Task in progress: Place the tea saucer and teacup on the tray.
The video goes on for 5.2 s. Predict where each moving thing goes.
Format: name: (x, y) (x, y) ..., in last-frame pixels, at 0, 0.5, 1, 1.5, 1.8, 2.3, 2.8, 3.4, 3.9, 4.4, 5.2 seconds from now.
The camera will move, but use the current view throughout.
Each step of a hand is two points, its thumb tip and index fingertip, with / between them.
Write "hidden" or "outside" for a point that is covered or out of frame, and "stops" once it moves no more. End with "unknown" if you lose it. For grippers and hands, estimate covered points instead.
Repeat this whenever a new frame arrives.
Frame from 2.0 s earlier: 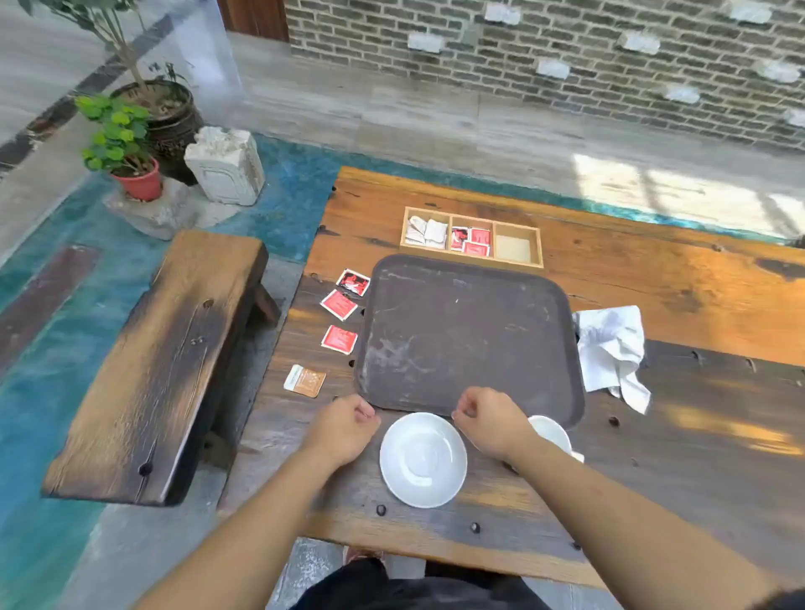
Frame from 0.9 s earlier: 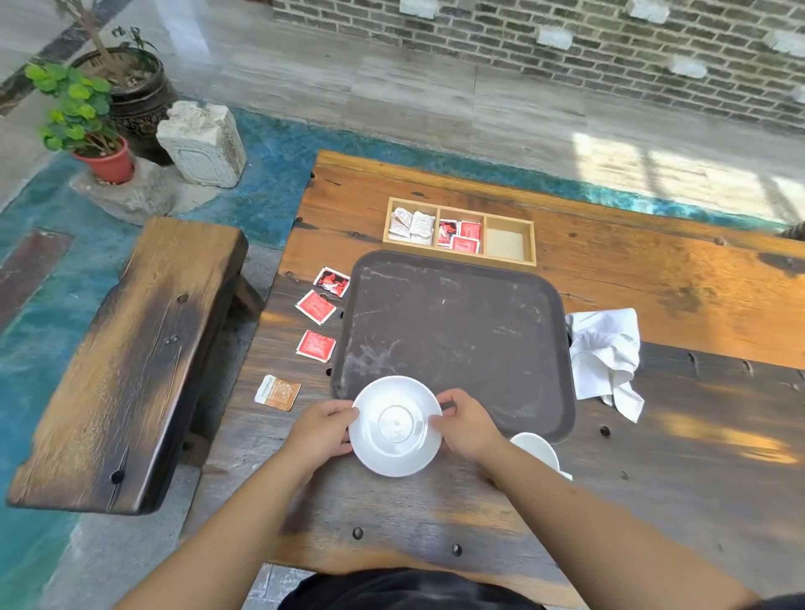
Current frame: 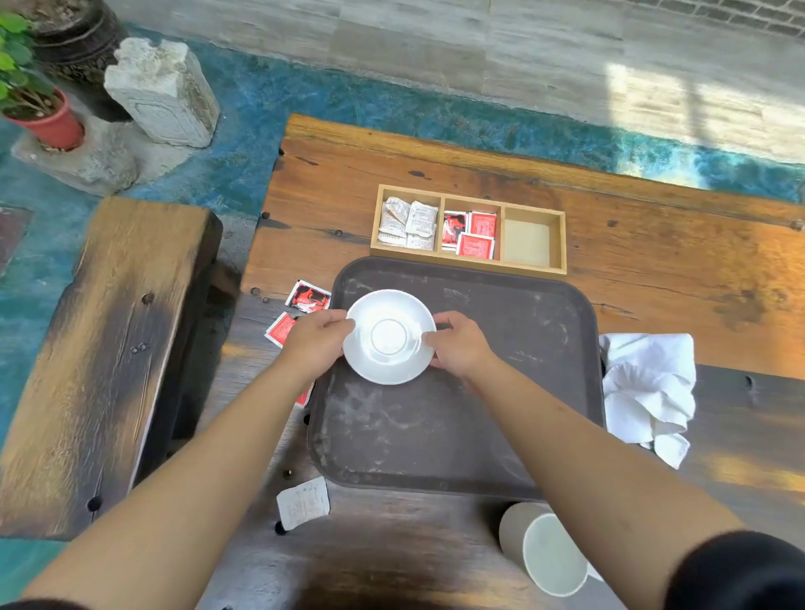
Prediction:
white teacup: (546, 547) (546, 547) (546, 547) (546, 547) (546, 547) (539, 551) (486, 455) (416, 339) (393, 315) stops
left hand: (350, 323)/(347, 315) (351, 315)/(347, 303) (376, 369)/(377, 356) (431, 508)/(436, 451) (438, 547)/(444, 477) (432, 547)/(439, 473) (399, 484)/(395, 415) (387, 451)/(382, 387) (383, 436)/(377, 386) (371, 352)/(354, 328) (404, 342)/(375, 288)
right hand: (425, 337)/(426, 325) (427, 329)/(426, 314) (480, 366)/(477, 359) (587, 509)/(583, 515) (591, 566)/(590, 578) (576, 576)/(592, 601) (526, 481)/(530, 497) (449, 357)/(445, 366) (424, 335)/(421, 341) (423, 331)/(421, 338) (412, 332)/(414, 309)

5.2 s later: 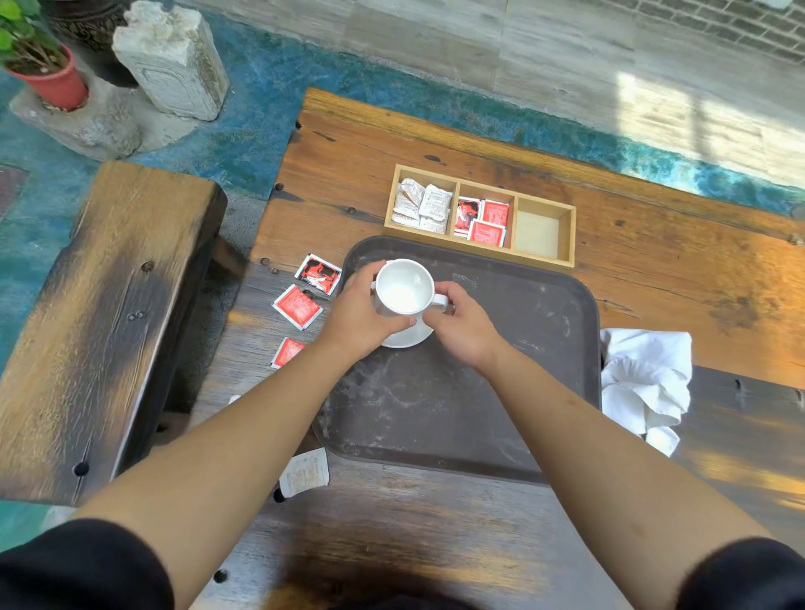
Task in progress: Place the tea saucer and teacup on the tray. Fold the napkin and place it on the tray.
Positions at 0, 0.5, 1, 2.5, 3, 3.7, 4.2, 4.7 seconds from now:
white cloth napkin: (645, 382) (645, 382) (645, 382) (678, 396) (646, 398) (685, 369) (674, 531) outside
left hand: (415, 319)/(390, 264) (394, 350)/(378, 324) (527, 444)/(515, 432) (751, 398)/(750, 406) (751, 349)/(744, 351) (790, 286)/(717, 268) outside outside
right hand: (423, 310)/(425, 288) (453, 347)/(461, 317) (593, 451)/(586, 445) (742, 416)/(733, 414) outside outside outside outside

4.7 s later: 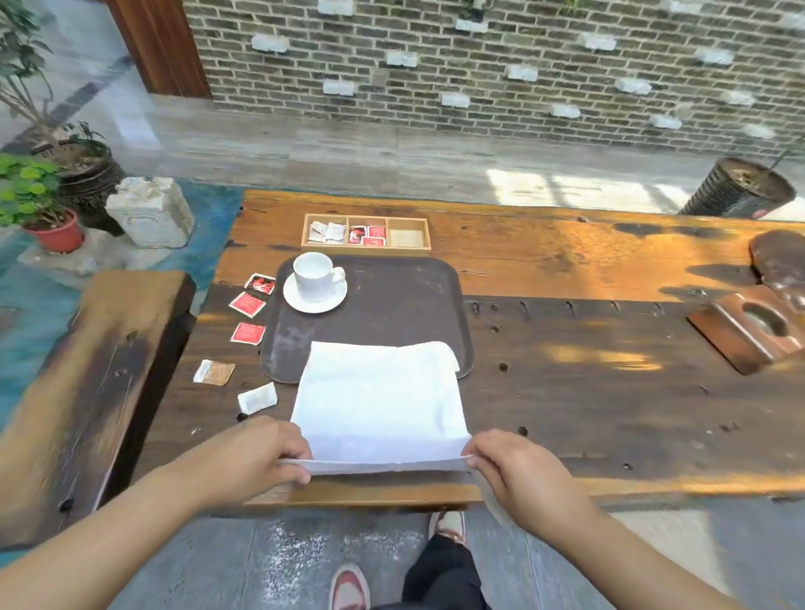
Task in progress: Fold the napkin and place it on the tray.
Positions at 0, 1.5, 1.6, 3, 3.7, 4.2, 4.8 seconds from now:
white cloth napkin: (380, 405) (365, 391) (362, 391) (378, 378) (382, 380) (386, 371) (399, 308)
left hand: (311, 479)/(297, 474) (318, 343)/(317, 344) (317, 344)/(316, 348) (344, 435)/(335, 439) (311, 443)/(321, 436) (302, 413)/(316, 404) (291, 275)/(302, 270)
right hand: (471, 450)/(465, 455) (453, 357)/(449, 361) (447, 357)/(445, 363) (458, 405)/(465, 415) (487, 410)/(480, 415) (472, 410)/(478, 402) (503, 306)/(492, 293)

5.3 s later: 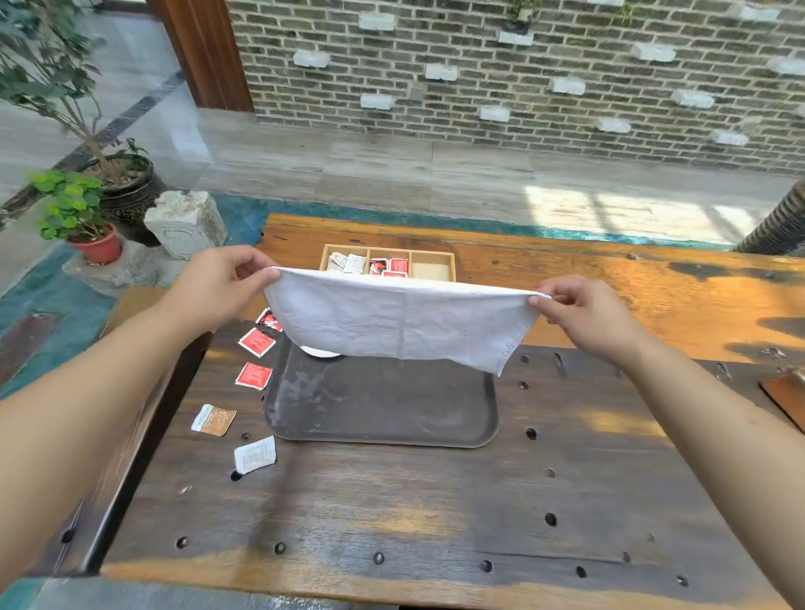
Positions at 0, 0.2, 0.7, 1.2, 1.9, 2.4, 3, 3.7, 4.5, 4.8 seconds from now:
white cloth napkin: (400, 318) (406, 305) (415, 346) (406, 360) (409, 370) (404, 429) (402, 418) (410, 411) (423, 444) (430, 437)
left hand: (277, 272)/(276, 278) (287, 263)/(289, 270) (397, 292)/(392, 295) (371, 307)/(377, 280) (356, 387)/(360, 386) (364, 465)/(359, 469) (360, 405)/(351, 419) (371, 427)/(375, 429) (395, 493)/(411, 459) (406, 454)/(392, 470)
right hand: (529, 297)/(536, 312) (529, 265)/(536, 288) (424, 284)/(426, 299) (422, 317)/(411, 314) (455, 372)/(448, 368) (455, 465)/(451, 469) (448, 416)/(447, 421) (405, 462)/(406, 436) (443, 481)/(430, 470) (448, 452)/(438, 461)

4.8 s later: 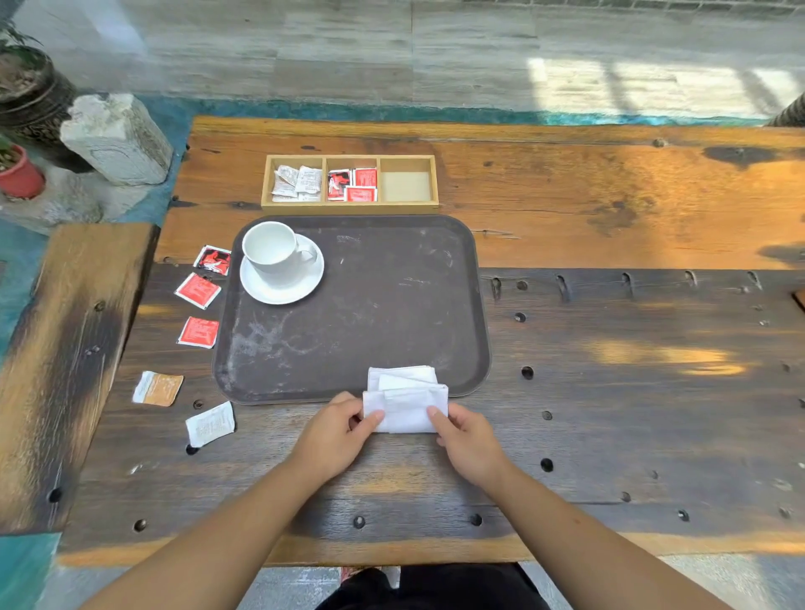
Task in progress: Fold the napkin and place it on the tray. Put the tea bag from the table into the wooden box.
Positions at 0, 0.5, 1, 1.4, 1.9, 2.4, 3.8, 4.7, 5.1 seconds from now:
white cloth napkin: (405, 401) (402, 399) (392, 317) (396, 276) (401, 268) (401, 274) (392, 272) stops
red tea bag: (199, 332) (199, 332) (199, 332) (199, 332) (199, 332) (199, 332) (199, 332) (191, 307) (189, 294)
white tea bag: (210, 424) (210, 424) (210, 424) (210, 424) (210, 424) (210, 424) (210, 424) (179, 380) (166, 362)
brown and white tea bag: (157, 389) (157, 389) (157, 389) (157, 389) (157, 389) (157, 389) (157, 389) (179, 382) (163, 360)
left hand: (381, 413)/(366, 433) (375, 391)/(364, 396) (380, 314)/(373, 314) (385, 272)/(378, 280) (390, 282)/(389, 265) (391, 292)/(391, 272) (204, 418)/(182, 392) (177, 387)/(170, 364) (163, 363)/(164, 354)
right hand: (430, 409)/(420, 417) (422, 395)/(428, 396) (414, 316)/(415, 321) (415, 272)/(418, 280) (417, 273)/(411, 253) (419, 290)/(409, 272) (194, 346)/(203, 335) (182, 306)/(194, 294) (177, 304)/(187, 274)

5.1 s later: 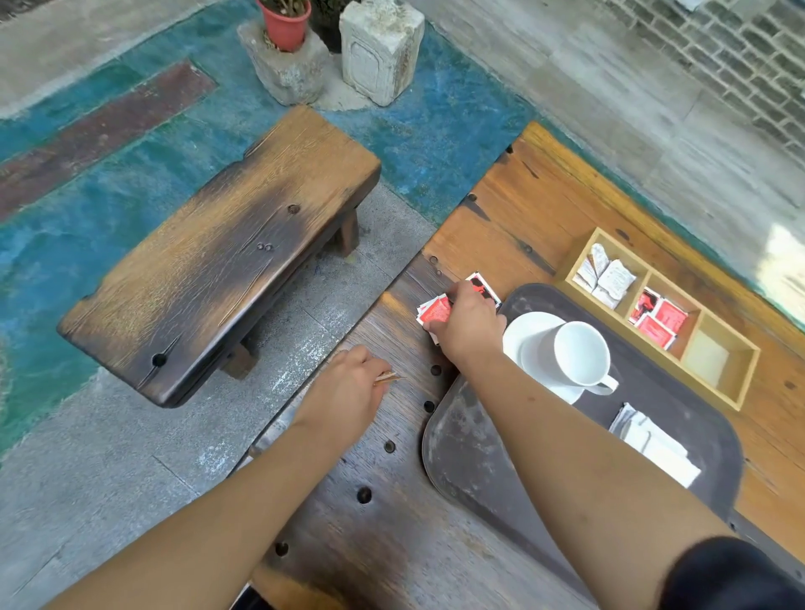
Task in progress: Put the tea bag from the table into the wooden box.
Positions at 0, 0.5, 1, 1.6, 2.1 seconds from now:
red tea bag: (435, 313) (461, 294) (448, 303) (691, 300) (675, 326)
red tea bag: (435, 308) (461, 292) (448, 302) (686, 297) (671, 326)
red and black tea bag: (483, 288) (464, 294) (550, 293) (684, 291) (671, 323)
white tea bag: (384, 377) (391, 359) (378, 340) (591, 255) (625, 274)
brown and white tea bag: (386, 377) (393, 361) (378, 344) (591, 267) (624, 278)
left hand: (389, 385)/(390, 371) (391, 363)/(392, 346) (378, 344)/(371, 332) (594, 263)/(593, 261) (628, 279)/(624, 276)
right hand: (426, 322)/(449, 295) (458, 303)/(473, 282) (449, 305)/(461, 291) (691, 303)/(684, 301) (681, 325)/(682, 311)

